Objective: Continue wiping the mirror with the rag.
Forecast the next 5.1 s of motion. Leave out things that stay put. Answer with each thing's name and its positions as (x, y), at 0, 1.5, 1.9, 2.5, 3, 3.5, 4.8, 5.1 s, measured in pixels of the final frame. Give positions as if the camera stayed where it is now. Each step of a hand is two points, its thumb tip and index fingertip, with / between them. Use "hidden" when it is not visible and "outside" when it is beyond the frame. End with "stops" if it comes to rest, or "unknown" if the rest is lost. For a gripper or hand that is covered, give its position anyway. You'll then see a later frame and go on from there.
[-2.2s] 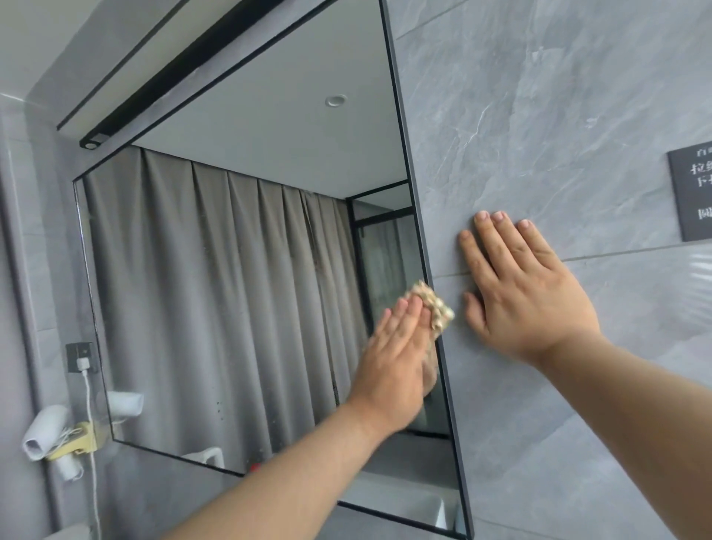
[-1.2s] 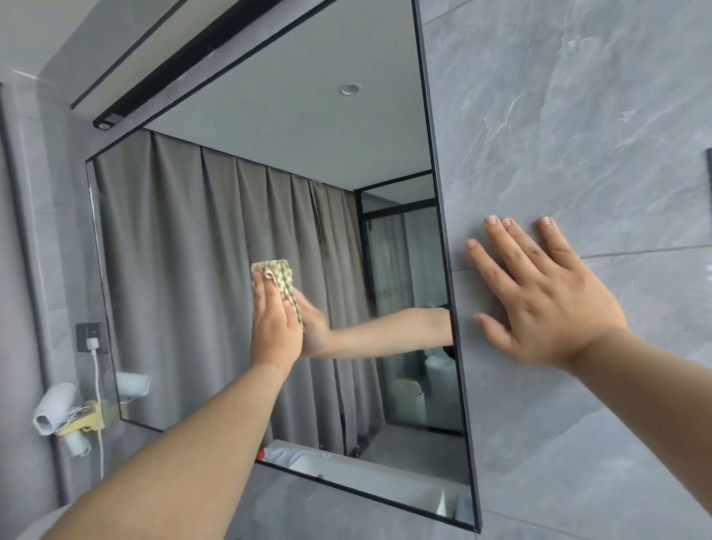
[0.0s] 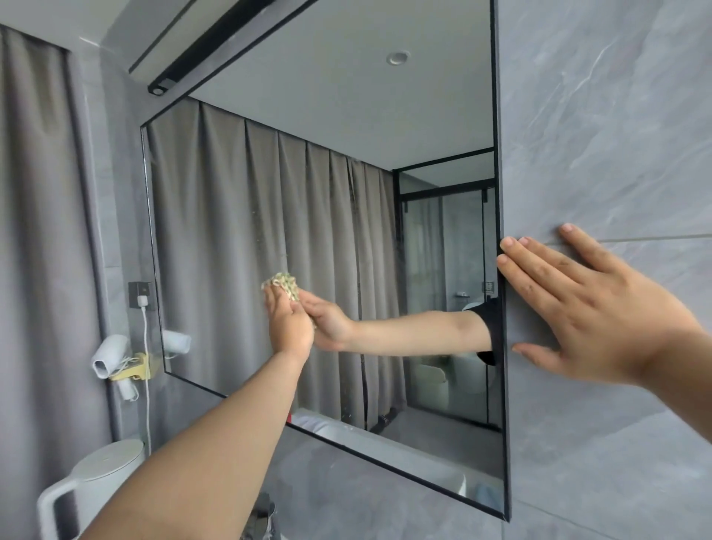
green checkered rag: (283, 288) (461, 257) (462, 335) (451, 333) (438, 172) (463, 121) (465, 76) (471, 130)
left hand: (289, 305)/(271, 285) (449, 280)/(469, 245) (477, 350)/(488, 332) (479, 385)/(480, 327) (466, 199)/(468, 151) (460, 152)/(460, 123) (468, 83)/(475, 48) (475, 140)/(477, 112)
right hand: (518, 335)/(512, 249) (520, 324)/(517, 246) (523, 313)/(520, 243) (534, 288)/(513, 223) (538, 269)/(538, 205) (544, 261)/(543, 206) stops

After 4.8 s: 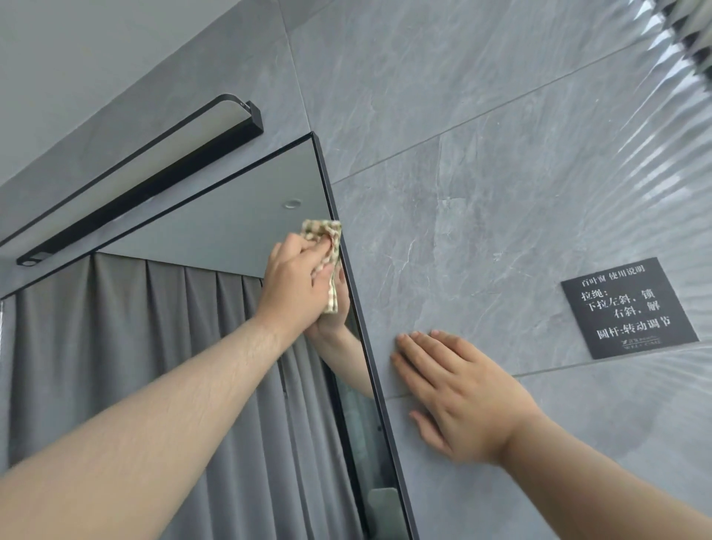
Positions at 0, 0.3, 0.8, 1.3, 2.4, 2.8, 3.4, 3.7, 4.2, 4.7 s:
green checkered rag: (323, 258) (335, 301) (331, 315) (330, 317) (353, 348) (324, 356) (348, 377) (341, 363) (335, 365) (309, 354)
left hand: (326, 264)/(326, 238) (339, 309)/(338, 285) (320, 284)/(341, 274) (318, 296)/(322, 291) (325, 291)/(319, 303) (289, 302)/(256, 299) (319, 374)/(324, 374) (334, 380)/(335, 356) (369, 377)/(342, 343) (331, 362)/(305, 322)
right hand: (418, 409)/(407, 351) (418, 409)/(407, 352) (417, 409)/(408, 352) (411, 408)/(407, 361) (380, 269)/(345, 281) (347, 283)/(359, 302) (408, 323)/(406, 321) (441, 371)/(428, 321) (437, 373)/(424, 320) (429, 372)/(414, 316)

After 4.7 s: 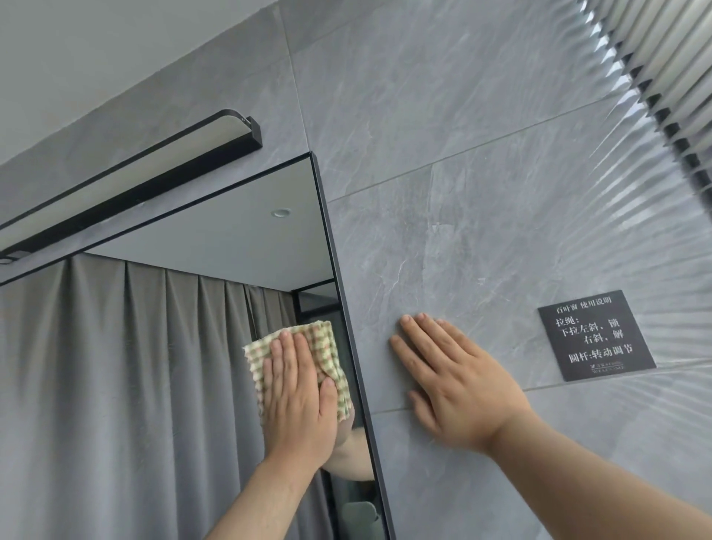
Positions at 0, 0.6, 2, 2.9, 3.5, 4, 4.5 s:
green checkered rag: (298, 367) (289, 232) (315, 491) (268, 393) outside (295, 369) (326, 498)
left hand: (320, 376)/(295, 335) (319, 229)/(294, 198) outside/(344, 476) (294, 399)/(274, 352) outside (326, 373)/(298, 330) (367, 503)/(331, 446)
right hand: (414, 388)/(402, 333) (410, 398)/(404, 338) (413, 392)/(406, 334) (411, 387)/(404, 328) (415, 403)/(414, 340) (418, 425)/(411, 365) (427, 472)/(419, 401)

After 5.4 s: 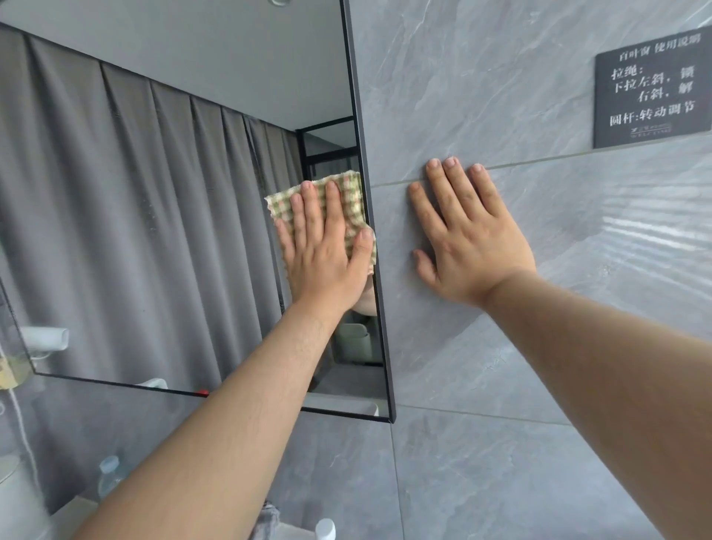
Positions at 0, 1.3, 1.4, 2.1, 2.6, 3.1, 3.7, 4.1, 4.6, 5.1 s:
green checkered rag: (322, 223) (286, 231) (283, 271) (268, 337) (309, 211) (346, 380) (315, 210) (242, 210) (256, 204) (312, 55)
left hand: (362, 229)/(325, 182) (317, 235)/(275, 198) (312, 275)/(269, 244) (287, 331)/(244, 318) (339, 216)/(320, 170) (376, 395)/(360, 351) (344, 215)/(319, 165) (260, 209)/(224, 181) (282, 204)/(248, 167) (346, 61)/outside

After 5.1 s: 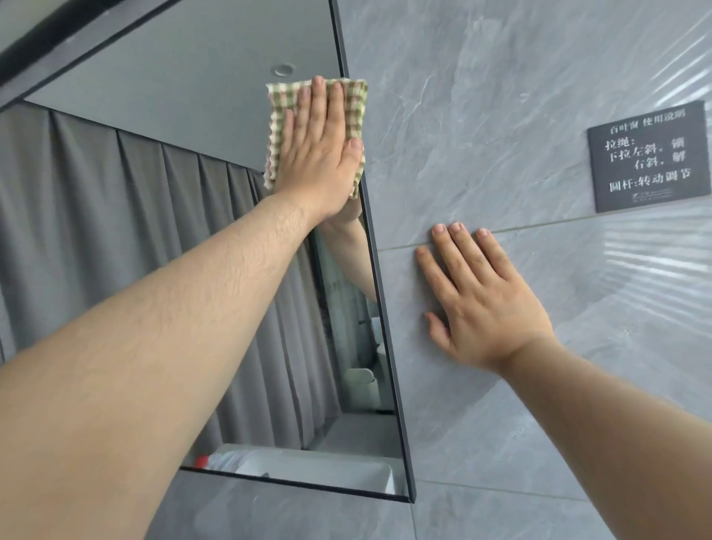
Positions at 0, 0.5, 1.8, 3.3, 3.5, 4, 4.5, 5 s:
green checkered rag: (317, 134) (343, 321) outside (211, 228) (246, 283) (338, 431) (312, 199) (307, 187)
left hand: (350, 137)/(329, 84) (380, 330)/(358, 280) outside (231, 225)/(208, 191) (268, 284)/(253, 244) (340, 469)/(363, 426) (336, 222)/(346, 170) (334, 197)/(319, 142)
right hand: (433, 305)/(432, 241) (435, 306)/(432, 242) (419, 225)/(415, 168) stops

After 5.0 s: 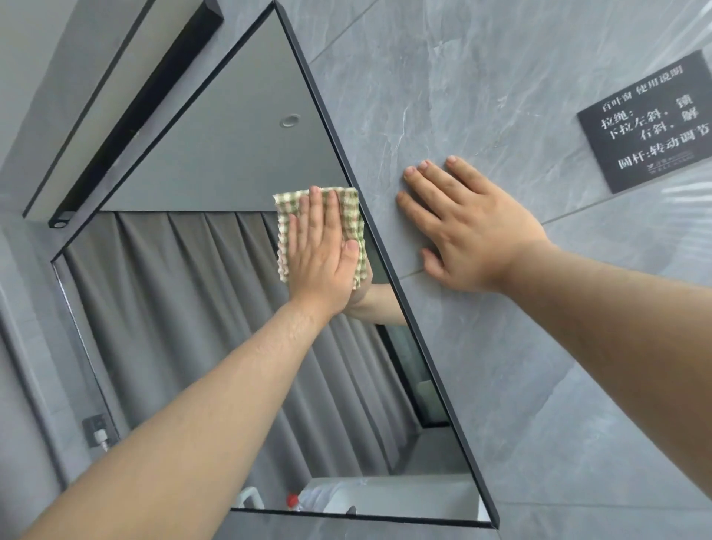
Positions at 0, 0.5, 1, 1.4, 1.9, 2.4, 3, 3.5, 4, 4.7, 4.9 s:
green checkered rag: (320, 236) (398, 405) (330, 298) (260, 273) (223, 313) (224, 313) (183, 345) (198, 232) (255, 181) (215, 322) (261, 316)
left hand: (347, 239)/(323, 193) (430, 418)/(410, 367) (354, 298)/(327, 257) (272, 262)/(246, 240) (224, 302)/(198, 292) (226, 303)/(199, 292) (179, 333)/(164, 333) (204, 219)/(181, 203) (271, 175)/(251, 141) (222, 312)/(197, 301) (280, 310)/(256, 281)
right hand: (427, 245)/(417, 190) (429, 244)/(416, 189) (427, 245)/(413, 189) (425, 244)/(412, 189) (425, 244)/(412, 189) (362, 258)/(378, 202) (364, 256)/(373, 200) (362, 259)/(374, 201) (361, 258)/(373, 200) (369, 255)/(373, 200) (369, 255)/(373, 200)

